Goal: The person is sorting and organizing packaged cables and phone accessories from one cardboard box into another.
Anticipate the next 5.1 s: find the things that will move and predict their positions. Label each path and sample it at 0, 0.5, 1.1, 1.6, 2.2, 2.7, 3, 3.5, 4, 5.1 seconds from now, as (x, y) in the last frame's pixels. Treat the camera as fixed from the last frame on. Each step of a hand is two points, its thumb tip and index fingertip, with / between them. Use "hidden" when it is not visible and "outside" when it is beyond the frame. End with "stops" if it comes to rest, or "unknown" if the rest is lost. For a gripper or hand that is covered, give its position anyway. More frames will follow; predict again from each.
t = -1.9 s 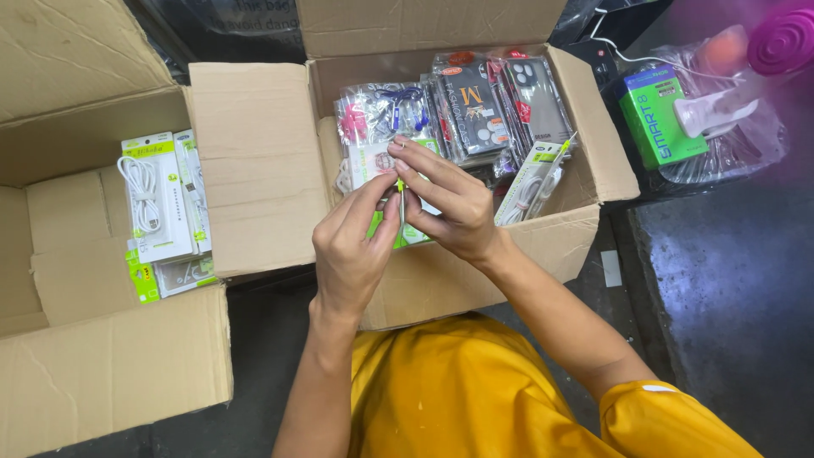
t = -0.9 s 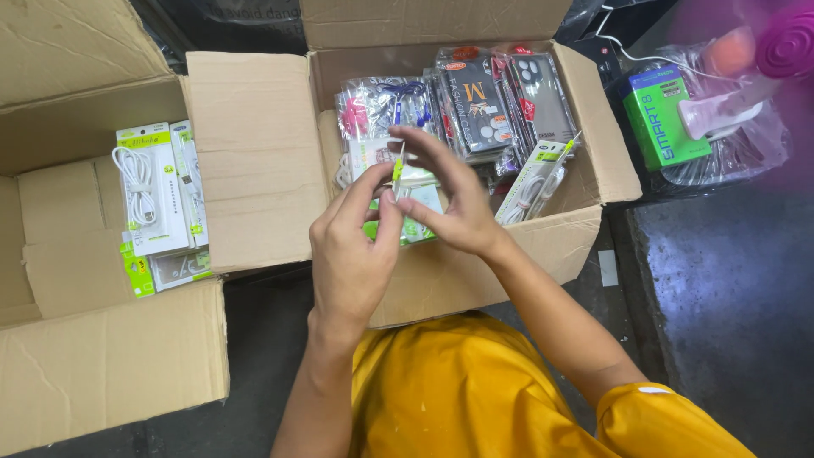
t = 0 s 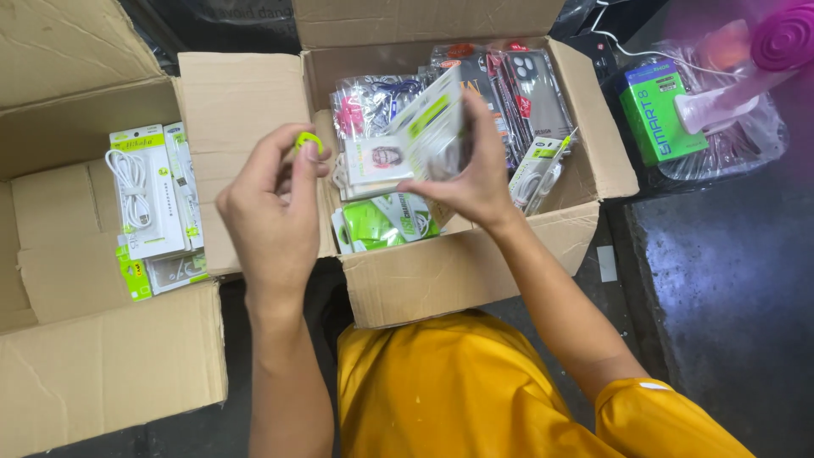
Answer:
white and green cable package: (432, 134) (461, 124) (465, 123) (452, 124) (460, 128) (450, 135) (435, 146) (388, 160) (391, 174) (449, 112)
coiled white cable: (444, 153) (453, 153) (454, 155) (442, 156) (445, 154) (438, 145) (425, 146) (379, 152) (364, 155) (316, 154)
small lime green tag: (308, 142) (400, 188) (406, 189) (402, 191) hidden hidden hidden hidden hidden hidden
left hand: (310, 148)/(309, 128) (399, 193)/(400, 173) (406, 197)/(402, 172) (401, 199)/(394, 169) (418, 208)/(396, 175) (433, 209)/(422, 179) (430, 209)/(413, 176) (398, 196)/(377, 173) (376, 194)/(349, 145) (312, 162)/(297, 132)
right hand: (400, 190)/(452, 89) (433, 122)/(484, 69) (437, 117)/(492, 71) (456, 108)/(483, 82) (519, 114)/(436, 85) (502, 124)/(422, 100) (474, 145)/(412, 128) (422, 209)/(399, 152) (402, 219)/(399, 153) (482, 99)/(433, 79)

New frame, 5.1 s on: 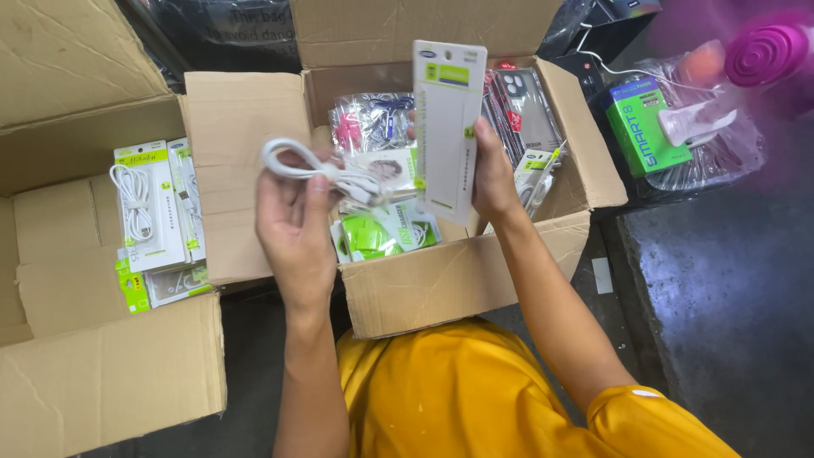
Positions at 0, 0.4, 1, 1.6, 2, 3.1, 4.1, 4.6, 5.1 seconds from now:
white and green cable package: (448, 131) (396, 162) (429, 147) (420, 152) (418, 150) (369, 163) (175, 196) (163, 194) (187, 191)
coiled white cable: (322, 172) (395, 179) (421, 159) (404, 166) (403, 163) (339, 176) (115, 209) (122, 197) (144, 190)
left hand: (318, 180)/(304, 151) (397, 180)/(373, 157) (416, 197)/(404, 173) (396, 192)/(391, 174) (414, 189)/(395, 170) (344, 198)/(327, 194) (142, 236)/(115, 198) (139, 209)/(131, 198) (185, 202)/(169, 190)
right hand: (478, 119)/(431, 101) (437, 135)/(399, 138) (432, 146)/(422, 137) (428, 156)/(411, 146) (417, 160)/(411, 144) (367, 159)/(361, 140) (124, 186)/(153, 162) (131, 193)/(127, 170) (172, 216)/(163, 193)

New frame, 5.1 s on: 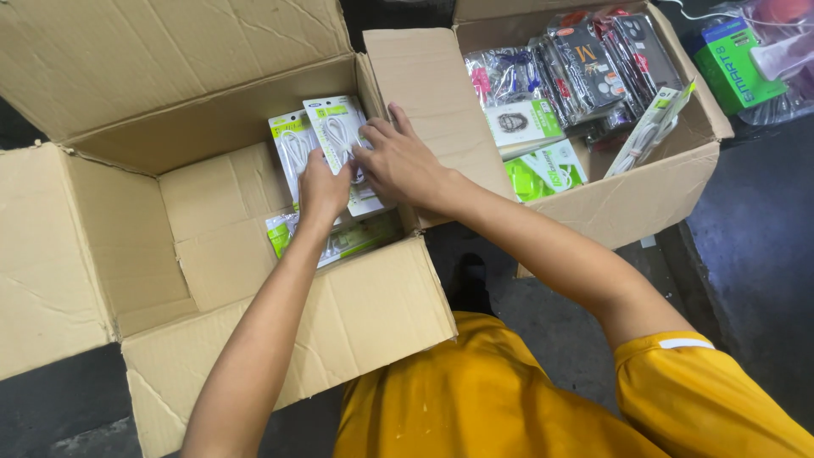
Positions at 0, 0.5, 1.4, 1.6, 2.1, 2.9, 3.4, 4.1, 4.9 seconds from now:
white and green cable package: (346, 153) (350, 151) (355, 147) (353, 147) (353, 150) (395, 143) stops
coiled white cable: (340, 146) (354, 148) (357, 141) (355, 137) (356, 138) (396, 143) stops
white and green cable package: (642, 132) (642, 132) (642, 132) (642, 132) (642, 132) (642, 132) (633, 153) (628, 119) (604, 89)
left hand: (353, 162)/(330, 152) (348, 168)/(331, 149) (325, 188)/(295, 181) (321, 176)/(274, 140) (318, 174)/(279, 134) (593, 109)/(592, 107) (656, 115)/(649, 115) (675, 118)/(663, 90) (672, 117)/(620, 85)
right hand: (366, 171)/(357, 148) (370, 180)/(362, 154) (369, 205)/(341, 158) (364, 183)/(345, 141) (363, 202)/(352, 152) (634, 100)/(629, 91) (670, 112)/(664, 114) (731, 80)/(717, 72) (669, 102)/(674, 49)

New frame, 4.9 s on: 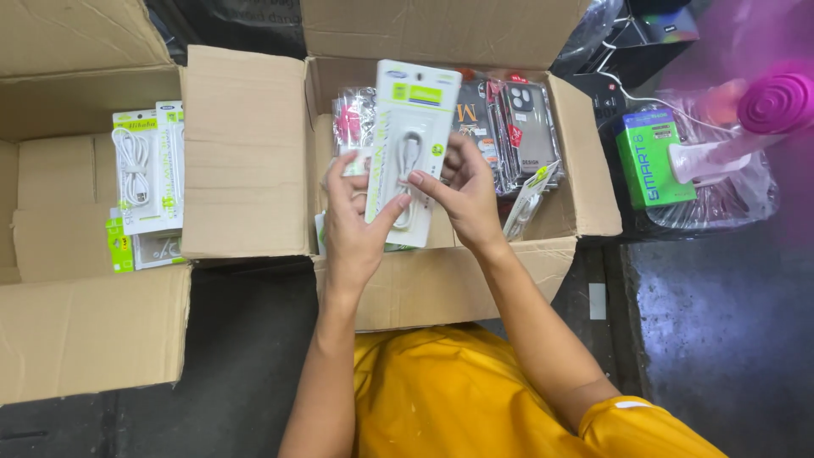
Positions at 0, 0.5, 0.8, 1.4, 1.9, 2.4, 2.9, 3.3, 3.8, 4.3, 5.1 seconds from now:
white and green cable package: (410, 153) (421, 150) (417, 158) (413, 163) (395, 171) (395, 177) (403, 178) (415, 181) (451, 147) (385, 172) (418, 154)
coiled white cable: (407, 176) (415, 169) (410, 175) (408, 172) (383, 167) (388, 168) (343, 158) (336, 183) (315, 194) (374, 195) (401, 173)
left hand: (405, 198)/(360, 155) (427, 221)/(404, 176) (424, 234)/(422, 196) (420, 224)/(398, 189) (397, 204)/(375, 179) (393, 200)/(380, 154) (334, 192)/(356, 155) (333, 186)/(338, 171) (300, 187)/(295, 170) (378, 186)/(351, 158) (398, 207)/(381, 185)
right hand: (415, 182)/(439, 129) (466, 146)/(403, 130) (460, 152)/(398, 137) (451, 172)/(404, 139) (420, 208)/(401, 156) (409, 234)/(402, 140) (404, 226)/(403, 142) (433, 213)/(415, 148) (452, 165)/(439, 132) (418, 163)/(385, 169) (418, 165)/(406, 162)

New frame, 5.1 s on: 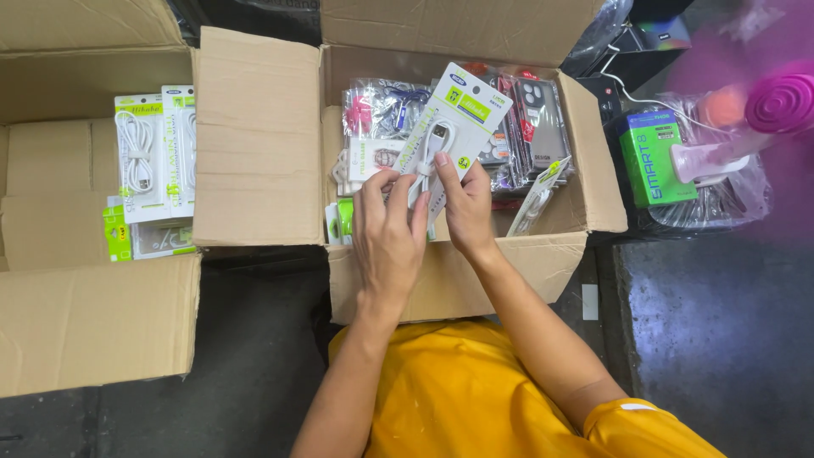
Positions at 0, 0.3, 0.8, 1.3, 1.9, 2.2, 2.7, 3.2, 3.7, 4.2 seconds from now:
white and green cable package: (445, 146) (440, 150) (438, 160) (432, 171) (431, 151) (425, 139) (365, 132) (248, 141) (140, 130) (85, 100)
coiled white cable: (429, 165) (424, 169) (408, 181) (418, 168) (418, 158) (414, 150) (357, 149) (249, 155) (157, 147) (105, 100)
left hand: (426, 199)/(411, 177) (420, 202)/(406, 184) (406, 199)/(390, 193) (398, 206)/(400, 179) (395, 205)/(407, 169) (402, 194)/(407, 159) (349, 170)/(335, 136) (237, 174)/(224, 146) (129, 151)/(126, 155) (78, 100)/(102, 95)
right hand: (444, 158)/(431, 155) (437, 166)/(428, 161) (430, 178)/(428, 161) (430, 171)/(427, 158) (430, 167)/(424, 145) (428, 151)/(421, 133) (367, 151)/(374, 123) (269, 147)/(269, 119) (179, 119)/(173, 111) (106, 91)/(139, 89)

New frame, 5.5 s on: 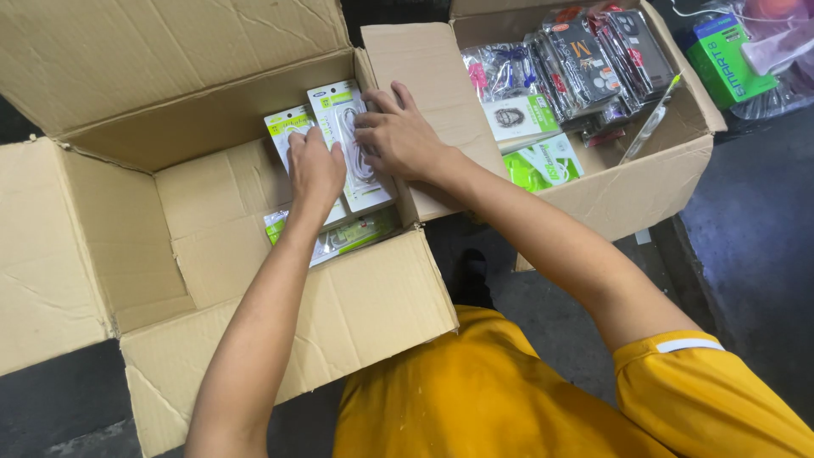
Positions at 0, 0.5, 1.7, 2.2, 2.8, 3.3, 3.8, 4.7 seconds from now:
white and green cable package: (351, 146) (352, 150) (368, 138) stops
coiled white cable: (355, 144) (357, 148) (372, 138) stops
white and green cable package: (649, 123) (649, 123) (649, 123) (642, 126) (628, 134) (592, 118) (577, 99) (550, 124)
left hand: (339, 146)/(321, 133) (322, 177)/(304, 137) (548, 118)/(549, 111) (606, 109)/(605, 105) (639, 120)/(636, 116) (678, 99)/(673, 76) (666, 81)/(657, 74) (643, 108)/(649, 78)
right hand: (368, 161)/(362, 142) (380, 160)/(354, 143) (578, 115)/(577, 109) (689, 88)/(680, 73) (702, 91)/(697, 81) (713, 71)/(709, 60) (710, 64)/(751, 13) (650, 91)/(676, 51)

